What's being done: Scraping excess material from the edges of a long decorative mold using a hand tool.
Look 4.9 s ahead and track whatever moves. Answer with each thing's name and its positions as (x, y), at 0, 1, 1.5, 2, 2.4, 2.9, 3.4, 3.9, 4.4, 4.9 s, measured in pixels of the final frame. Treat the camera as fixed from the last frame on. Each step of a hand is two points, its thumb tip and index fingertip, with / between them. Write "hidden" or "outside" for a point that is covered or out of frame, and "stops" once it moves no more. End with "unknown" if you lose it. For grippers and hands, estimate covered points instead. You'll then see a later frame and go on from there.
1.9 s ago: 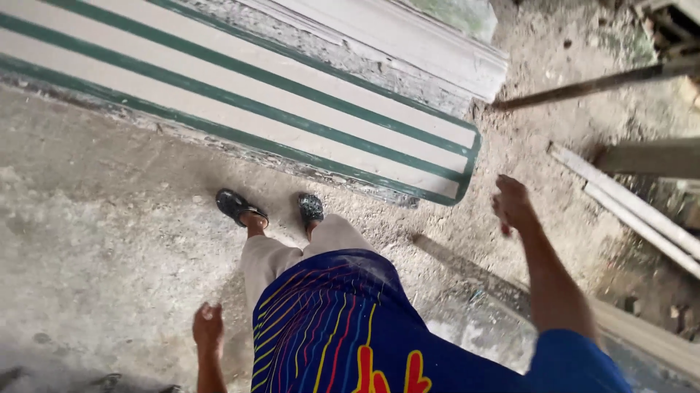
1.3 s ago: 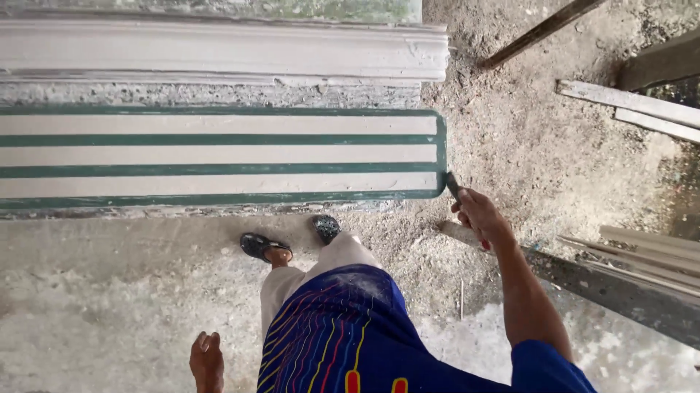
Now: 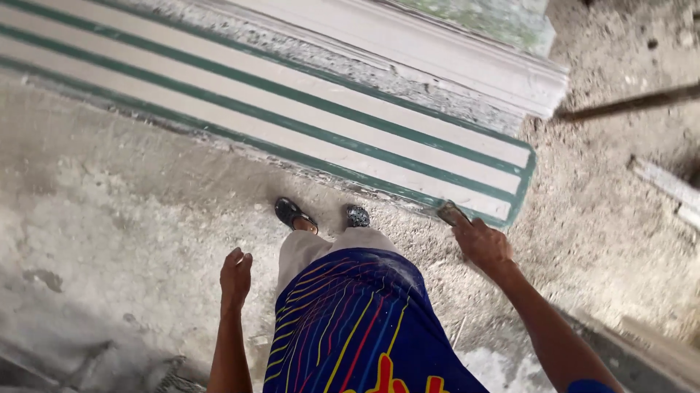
metal scraper with red handle: (454, 217) (173, 121) (199, 157) outside outside outside outside outside outside outside
left hand: (250, 255)/(239, 251) (248, 326)/(249, 329) (189, 323)/(194, 327) (139, 284)/(146, 290) (71, 263)/(84, 270) (2, 247)/(21, 255) outside outside outside outside
right hand: (453, 227)/(449, 213) (180, 126)/(178, 120) (189, 168)/(203, 149) outside outside outside outside outside outside outside

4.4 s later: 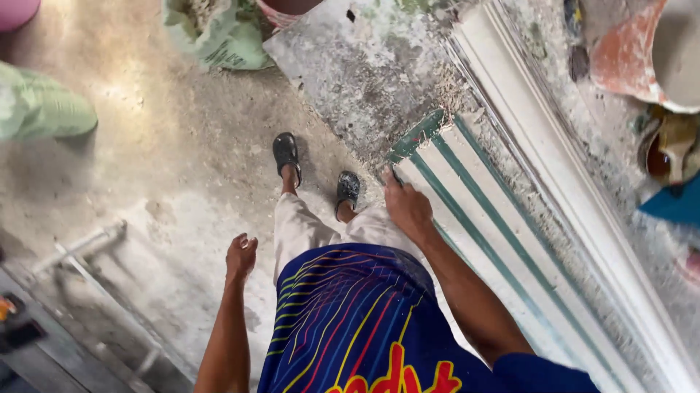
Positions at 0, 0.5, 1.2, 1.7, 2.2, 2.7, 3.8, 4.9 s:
metal scraper with red handle: (392, 179) (379, 181) (376, 194) (400, 213) (369, 199) (282, 288) (263, 289) (258, 285)
left hand: (254, 239)/(244, 236) (185, 163)/(176, 160) (236, 149)/(226, 138) (381, 141)/(384, 126) (397, 161)/(421, 158) (428, 121)/(426, 107) (388, 163)/(379, 154) (338, 203)/(352, 217)
right hand: (386, 193)/(387, 176) (370, 184)/(380, 175) (370, 196)/(378, 183) (392, 224)/(406, 209) (353, 203)/(360, 200) (285, 273)/(290, 285) (257, 279)/(256, 281) (248, 274)/(249, 284)

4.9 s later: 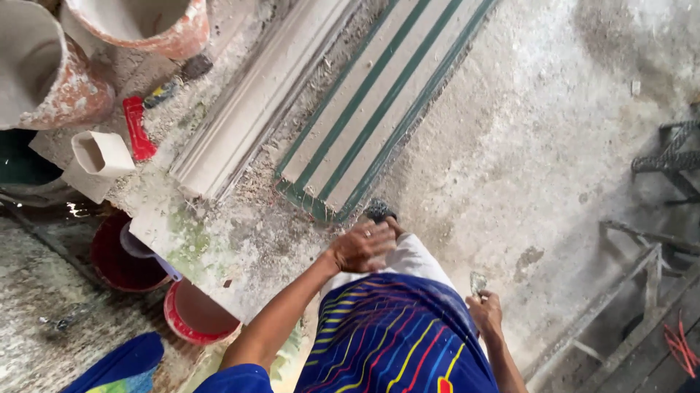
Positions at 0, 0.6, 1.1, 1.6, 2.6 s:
metal scraper with red handle: (479, 288) (474, 299) (469, 261) (335, 233) (374, 36)
left hand: (381, 256)/(391, 236) (359, 228)/(347, 202) (325, 224)/(332, 213) (316, 222)/(320, 213) (356, 146)/(339, 131)
right hand: (469, 300)/(480, 295) (464, 305)/(474, 305) (462, 259)/(469, 254) (361, 242)/(354, 233) (396, 43)/(385, 38)

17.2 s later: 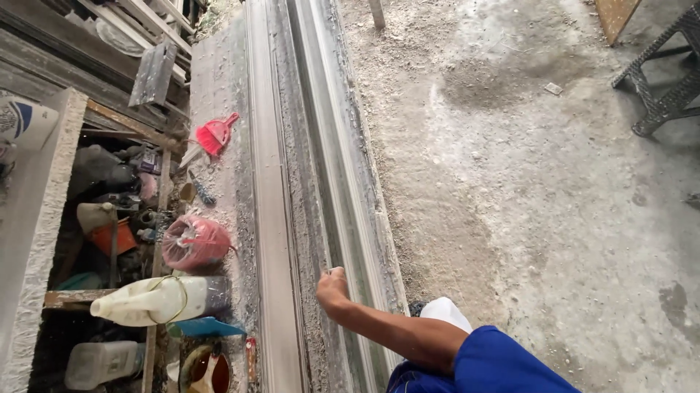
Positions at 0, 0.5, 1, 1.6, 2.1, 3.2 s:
long green ribbed mold: (341, 218) (301, 224) (290, 243) (271, 262) (275, 271) (268, 277)
right hand: (323, 278)/(325, 279) (294, 284)/(299, 286) (290, 288)/(298, 281) (282, 304)/(301, 294) (284, 303)/(304, 291) (320, 302)/(320, 283)

